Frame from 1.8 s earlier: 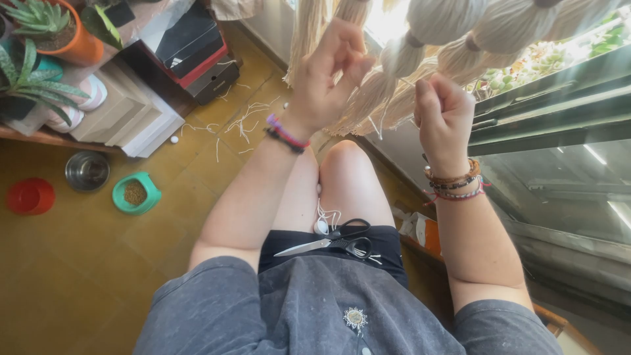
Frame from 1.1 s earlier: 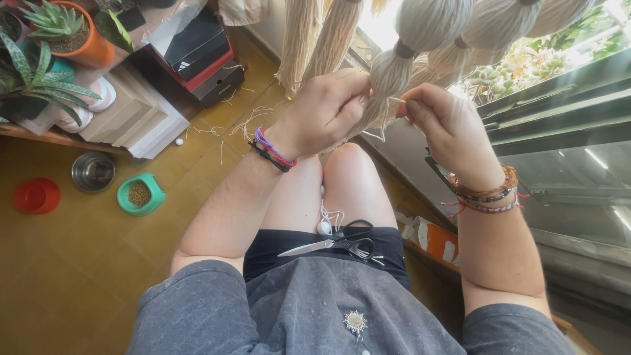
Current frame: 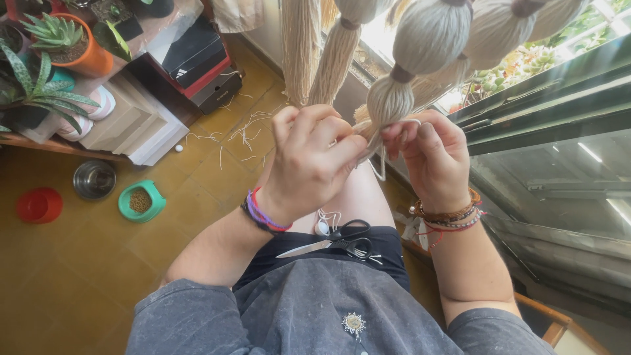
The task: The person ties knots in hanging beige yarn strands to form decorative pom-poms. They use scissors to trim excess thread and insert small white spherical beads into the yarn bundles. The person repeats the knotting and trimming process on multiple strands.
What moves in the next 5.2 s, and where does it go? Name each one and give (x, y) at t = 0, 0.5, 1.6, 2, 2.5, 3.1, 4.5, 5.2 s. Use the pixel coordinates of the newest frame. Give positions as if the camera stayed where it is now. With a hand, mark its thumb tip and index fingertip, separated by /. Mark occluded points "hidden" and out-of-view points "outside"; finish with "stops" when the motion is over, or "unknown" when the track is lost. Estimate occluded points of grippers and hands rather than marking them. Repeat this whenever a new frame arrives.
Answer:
beige yarn tassel with pom-poms: (389, 102) (375, 93) (386, 72) (392, 61) (389, 54) (386, 66) (372, 76) (373, 59)
short piece of beige string: (381, 158) hidden (388, 133) (389, 125) (381, 122) (381, 129) (375, 128) (368, 83)
left hand: (364, 144)/(359, 149) (391, 156)/(400, 149) (395, 75)/(394, 93) (381, 102)/(418, 93) (398, 91)/(412, 92) (393, 100)/(416, 90) (374, 103)/(369, 111) (320, 68)/(331, 79)
right hand: (422, 128)/(407, 143) (389, 126)/(379, 126) (393, 121)/(388, 125) (392, 117)/(383, 124) (387, 116)/(377, 120) (387, 123)/(380, 125) (387, 126)/(378, 127) (393, 86)/(414, 105)

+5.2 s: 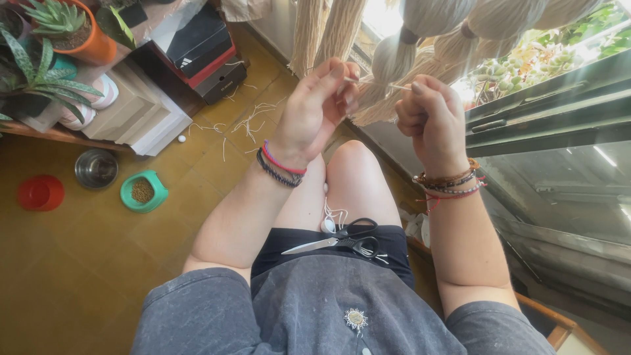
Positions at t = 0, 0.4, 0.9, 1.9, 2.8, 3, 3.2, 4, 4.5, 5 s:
black-handled scissors: (340, 241) (340, 241) (340, 241) (363, 250) (443, 141) (432, 134) (412, 125) (403, 158) (342, 257) (341, 256)
beige yarn tassel with pom-poms: (393, 59) (420, 48) (421, 60) (395, 54) (394, 60) (392, 61) (388, 63) (384, 70) stops
short piece of beige string: (386, 85) (397, 71) (414, 83) (376, 105) (371, 92) (368, 93) (368, 99) hidden hidden hidden
left hand: (339, 68)/(349, 80) (369, 79)/(363, 78) (384, 70)/(380, 86) (358, 78)/(359, 85) (361, 90)/(358, 110) (361, 94)/(357, 112) (358, 97)/(354, 113) (321, 85)/(326, 97) (316, 165)/(321, 142) (325, 234)/(324, 212)
right hand: (412, 88)/(433, 108) (417, 80)/(434, 105) (438, 87)/(444, 113) (388, 256)/(363, 222) (467, 176)/(433, 157) (450, 170)/(422, 149) (425, 164)/(405, 136) (404, 193)/(397, 154) (365, 266)/(345, 246) (370, 251)/(355, 246)

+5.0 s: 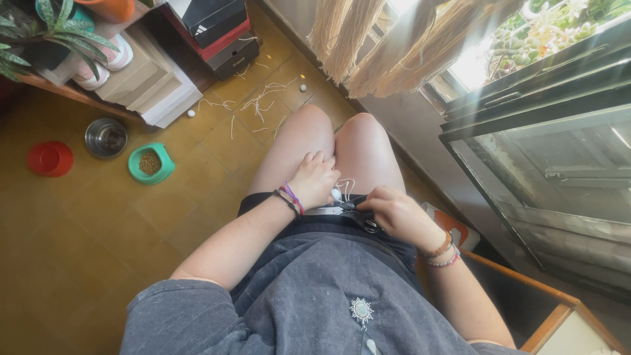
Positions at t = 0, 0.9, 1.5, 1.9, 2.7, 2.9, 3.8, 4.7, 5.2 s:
small white ball: (335, 194) (330, 162) (370, 136) (414, 109) (411, 102) (418, 96) (443, 57) (431, 57) (398, 73)
beige yarn tassel with pom-poms: (355, 25) (355, 25) (355, 25) (355, 25) (413, 7) (416, 6) outside (439, 9) (444, 5)
left hand: (331, 203)/(331, 181) (334, 170)/(340, 150) (373, 146)/(373, 92) (382, 27)/outside (413, 7)/outside (416, 6)/outside outside outside outside
right hand: (376, 215)/(361, 210) (348, 190)/(344, 186) (362, 148)/(378, 117) (410, 119)/(414, 91) (405, 113)/(414, 82) (409, 106)/(430, 77) (437, 63)/(449, 41) (424, 56)/outside (390, 76)/(399, 62)

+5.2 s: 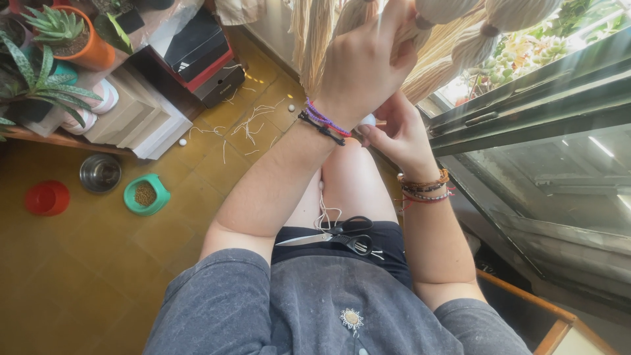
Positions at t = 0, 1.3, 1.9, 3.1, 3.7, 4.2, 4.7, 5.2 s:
small white ball: (367, 121) (388, 124) (374, 115) (385, 57) (392, 51) hidden hidden hidden
beige yarn tassel with pom-poms: (411, 41) (382, 42) (383, 33) (383, 44) (389, 46) (393, 52) (394, 57) (393, 52)
left hand: (400, 46)/(409, 12) (344, 98)/(349, 69) (379, 39)/(373, 12) (369, 62)/(379, 15) (387, 63)/(393, 14) (389, 65)/(379, 37) (384, 75)/(380, 53) (347, 66)/(369, 51)
right hand: (359, 125)/(367, 109) (387, 124)/(391, 76) (375, 113)/(394, 45) (380, 65)/(404, 49) (402, 66)/(401, 55) (408, 74)/(411, 77) (390, 75)/(422, 42) (392, 66)/(409, 40)

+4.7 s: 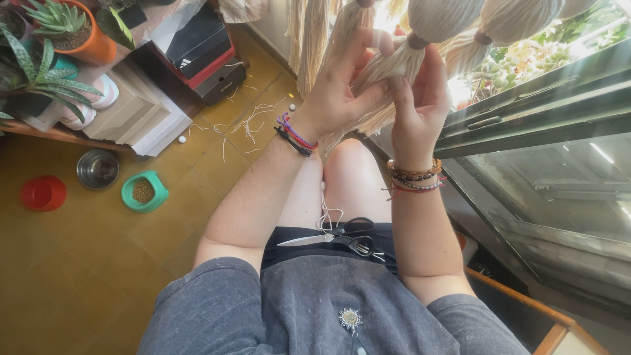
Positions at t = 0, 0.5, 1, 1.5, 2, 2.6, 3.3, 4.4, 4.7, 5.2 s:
beige yarn tassel with pom-poms: (402, 62) (402, 56) (388, 53) (384, 49) (389, 42) (376, 43) (388, 42) (403, 47) (397, 53) (397, 52)
left hand: (392, 80)/(389, 57) (355, 69)/(377, 55) (379, 78)/(355, 46) (346, 54)/(349, 44) (362, 67)/(369, 39) (360, 72)/(361, 70) (376, 68)/(377, 73) (406, 64)/(391, 13) (429, 66)/(392, 56) (419, 53)/(399, 31)
right hand: (397, 79)/(429, 47) (399, 71)/(416, 45) (385, 70)/(399, 38) (382, 63)/(394, 34) (406, 61)/(400, 19) (387, 59)/(390, 34) (397, 62)/(414, 36) (386, 91)/(413, 68) (379, 116)/(384, 95) (429, 94)/(427, 77)

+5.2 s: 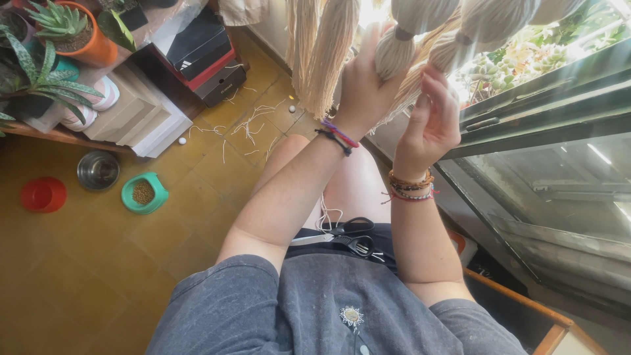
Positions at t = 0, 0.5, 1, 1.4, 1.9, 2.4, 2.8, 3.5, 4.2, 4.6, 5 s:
beige yarn tassel with pom-poms: (394, 55) (401, 49) (403, 50) (404, 45) (399, 58) (408, 56) (417, 53) (428, 59) (417, 65) (420, 64) (428, 59)
left hand: (416, 56)/(396, 34) (389, 70)/(384, 71) (350, 146)/(355, 146) (387, 49)/(379, 41) (384, 98)/(386, 100) (394, 56)/(407, 21) (396, 69)/(394, 34) (458, 63)/(432, 57) (404, 71)/(411, 33) (420, 80)/(407, 32) (405, 40)/(449, 37)
right hand: (426, 96)/(424, 79) (403, 72)/(428, 57) (399, 67)/(429, 57) (411, 64)/(432, 56) (400, 74)/(411, 77) (409, 74)/(416, 77) (418, 75)/(424, 79) (431, 102)/(432, 98) (426, 80)/(443, 56) (416, 89)/(440, 72) (426, 85)/(445, 67)

